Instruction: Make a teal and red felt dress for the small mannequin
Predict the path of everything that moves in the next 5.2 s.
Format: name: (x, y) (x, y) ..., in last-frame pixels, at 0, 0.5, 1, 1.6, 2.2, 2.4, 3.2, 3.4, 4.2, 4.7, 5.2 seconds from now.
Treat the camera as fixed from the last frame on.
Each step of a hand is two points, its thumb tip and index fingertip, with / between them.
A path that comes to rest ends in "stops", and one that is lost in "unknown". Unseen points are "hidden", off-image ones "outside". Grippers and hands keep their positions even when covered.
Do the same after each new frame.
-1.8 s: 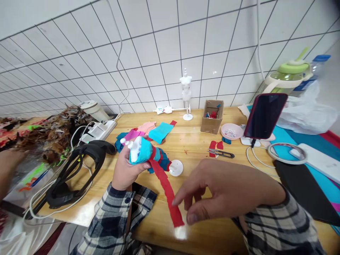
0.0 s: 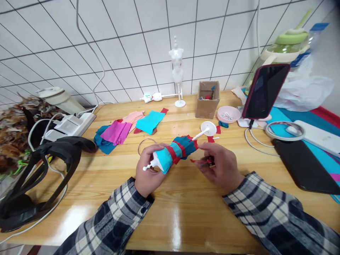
small mannequin in teal and red dress: (174, 152) (177, 160) (178, 162) stops
black thread snips: (206, 161) (196, 163) (196, 164) (192, 169) (192, 170) (191, 170) (192, 171) stops
long red felt strip: (172, 154) (176, 164) (178, 166) (180, 169) (180, 170) (180, 170) (180, 170) stops
thin red felt scrap: (195, 161) (193, 128) stops
left hand: (173, 165)/(163, 149) (175, 173)/(168, 157) (177, 174)/(169, 157) (179, 175)/(169, 155) (179, 174)/(169, 154) (179, 174)/(169, 154) (178, 173)/(168, 154) (179, 173)/(168, 154) (180, 173)/(170, 155) stops
right hand: (198, 162)/(196, 149) (199, 165)/(195, 162) (196, 167)/(191, 161) (191, 171)/(189, 164) (190, 171)/(188, 162) (191, 171)/(189, 163) (191, 173)/(188, 163) stops

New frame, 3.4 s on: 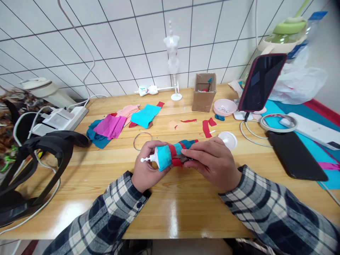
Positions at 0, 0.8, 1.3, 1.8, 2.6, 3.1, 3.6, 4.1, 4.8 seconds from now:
small mannequin in teal and red dress: (173, 154) (174, 154) (174, 154) (174, 154) (174, 154) (170, 148) (170, 140) (161, 100) (150, 90)
black thread snips: (186, 158) (187, 158) (187, 158) (187, 158) (186, 158) (190, 159) (209, 150) (192, 102) (180, 87)
long red felt strip: (176, 161) (177, 162) (178, 162) (178, 163) (178, 163) (172, 162) (174, 145) (172, 124) (149, 85)
left hand: (174, 165)/(163, 146) (175, 165)/(165, 146) (175, 165)/(165, 146) (175, 165)/(166, 146) (176, 165)/(167, 146) (171, 159)/(160, 141) (173, 150)/(148, 129) (170, 102)/(155, 74) (141, 84)/(119, 65)
right hand: (186, 162)/(183, 154) (186, 163)/(183, 155) (186, 162)/(184, 156) (186, 165)/(183, 154) (186, 163)/(183, 156) (193, 164)/(188, 154) (189, 163)/(193, 140) (177, 101)/(176, 101) (183, 98)/(172, 82)

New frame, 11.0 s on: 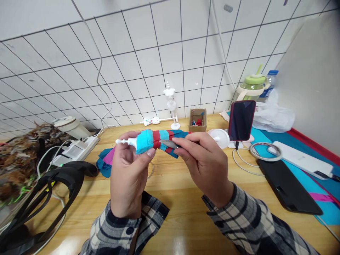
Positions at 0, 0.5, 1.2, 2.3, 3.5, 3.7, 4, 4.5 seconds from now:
small mannequin in teal and red dress: (157, 140) (157, 141) (158, 141) (157, 148) (153, 162) (153, 161) (168, 145) (174, 142)
black thread snips: (171, 145) (171, 144) (171, 144) (188, 153) (183, 188) (184, 189) (188, 183) (193, 174)
left hand: (154, 149)/(138, 134) (154, 147)/(139, 135) (155, 149)/(140, 135) (154, 153)/(141, 133) (144, 143)/(139, 127) (144, 143)/(136, 125) (161, 155)/(142, 131) (173, 169)/(169, 163)
right hand: (178, 149)/(173, 141) (177, 150)/(172, 139) (178, 150)/(173, 141) (179, 148)/(179, 125) (179, 187)/(180, 192) (179, 187)/(180, 193) (177, 179)/(179, 191) (181, 172)/(182, 186)

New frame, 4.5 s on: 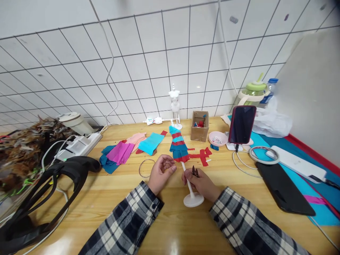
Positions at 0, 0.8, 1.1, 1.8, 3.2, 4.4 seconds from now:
small mannequin in teal and red dress: (178, 142) (174, 147) (172, 148) (168, 150) (173, 144) (172, 145)
black thread snips: (195, 173) (190, 177) (190, 178) (188, 179) (189, 176) (189, 176)
left hand: (176, 167)/(172, 162) (166, 158)/(173, 160) (165, 157)/(171, 159) (162, 156)/(167, 157) (173, 166)/(170, 156) (159, 156)/(165, 156)
right hand: (184, 170)/(184, 185) (182, 175)/(185, 183) (183, 176)/(186, 183) (184, 178)/(186, 184) (184, 174)/(185, 181) (183, 174)/(186, 181)

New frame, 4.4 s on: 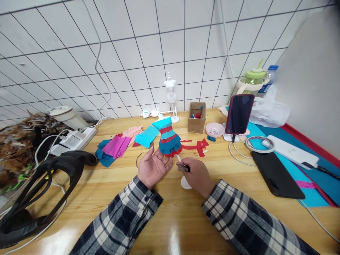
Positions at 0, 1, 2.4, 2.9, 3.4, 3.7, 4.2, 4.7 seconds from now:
small mannequin in teal and red dress: (168, 136) (162, 133) (162, 134) (164, 133) (158, 139) (158, 139) (157, 139) (156, 144)
left hand: (155, 147)/(161, 147) (172, 157)/(171, 152) (156, 150)/(160, 150) (154, 150)/(158, 151) (156, 150)/(156, 158) (155, 150)/(152, 159) (154, 149)/(155, 151) (174, 163)/(172, 160)
right hand: (179, 164)/(182, 171) (176, 166)/(172, 166) (177, 165)/(173, 164) (178, 164)/(174, 163) (177, 167)/(173, 166) (178, 168)/(173, 166) (178, 166)/(174, 166) (175, 167)/(180, 171)

